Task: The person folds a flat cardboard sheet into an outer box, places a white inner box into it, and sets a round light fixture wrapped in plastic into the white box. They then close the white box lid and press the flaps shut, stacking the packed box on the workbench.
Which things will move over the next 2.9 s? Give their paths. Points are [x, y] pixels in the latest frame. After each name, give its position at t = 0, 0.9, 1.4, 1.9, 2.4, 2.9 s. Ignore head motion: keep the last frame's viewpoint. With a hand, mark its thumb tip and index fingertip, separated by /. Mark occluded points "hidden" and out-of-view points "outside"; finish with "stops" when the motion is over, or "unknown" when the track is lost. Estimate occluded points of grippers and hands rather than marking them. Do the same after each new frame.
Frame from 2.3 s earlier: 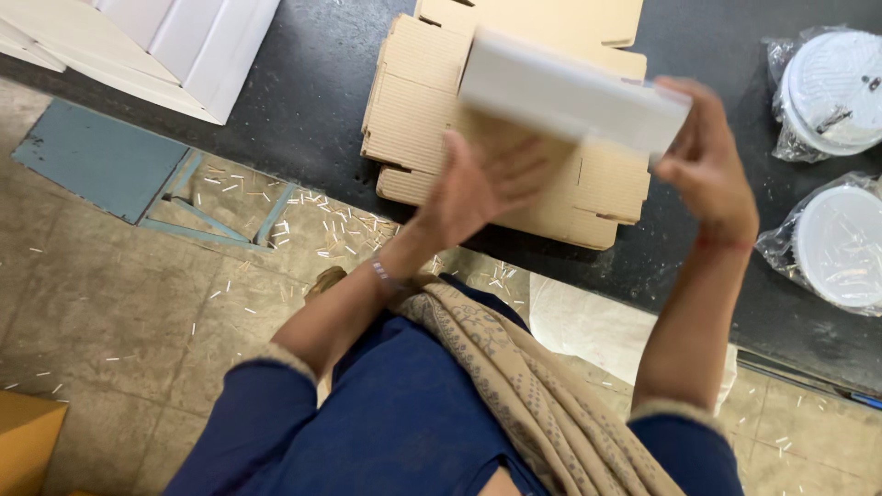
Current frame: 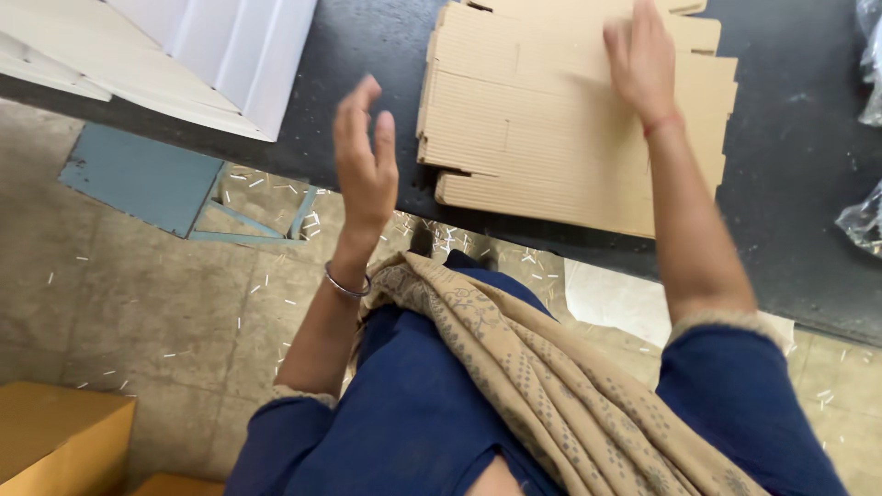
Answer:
brown die-cut cardboard sheet with white underside: hidden [551, 112] [563, 115] [569, 121] [574, 118] [567, 124]
left hand: [385, 111]/[368, 74] [412, 140]/[390, 115] [435, 147]/[437, 134] [551, 200]/[531, 147] [516, 54]/[492, 38] [510, 46]/outside

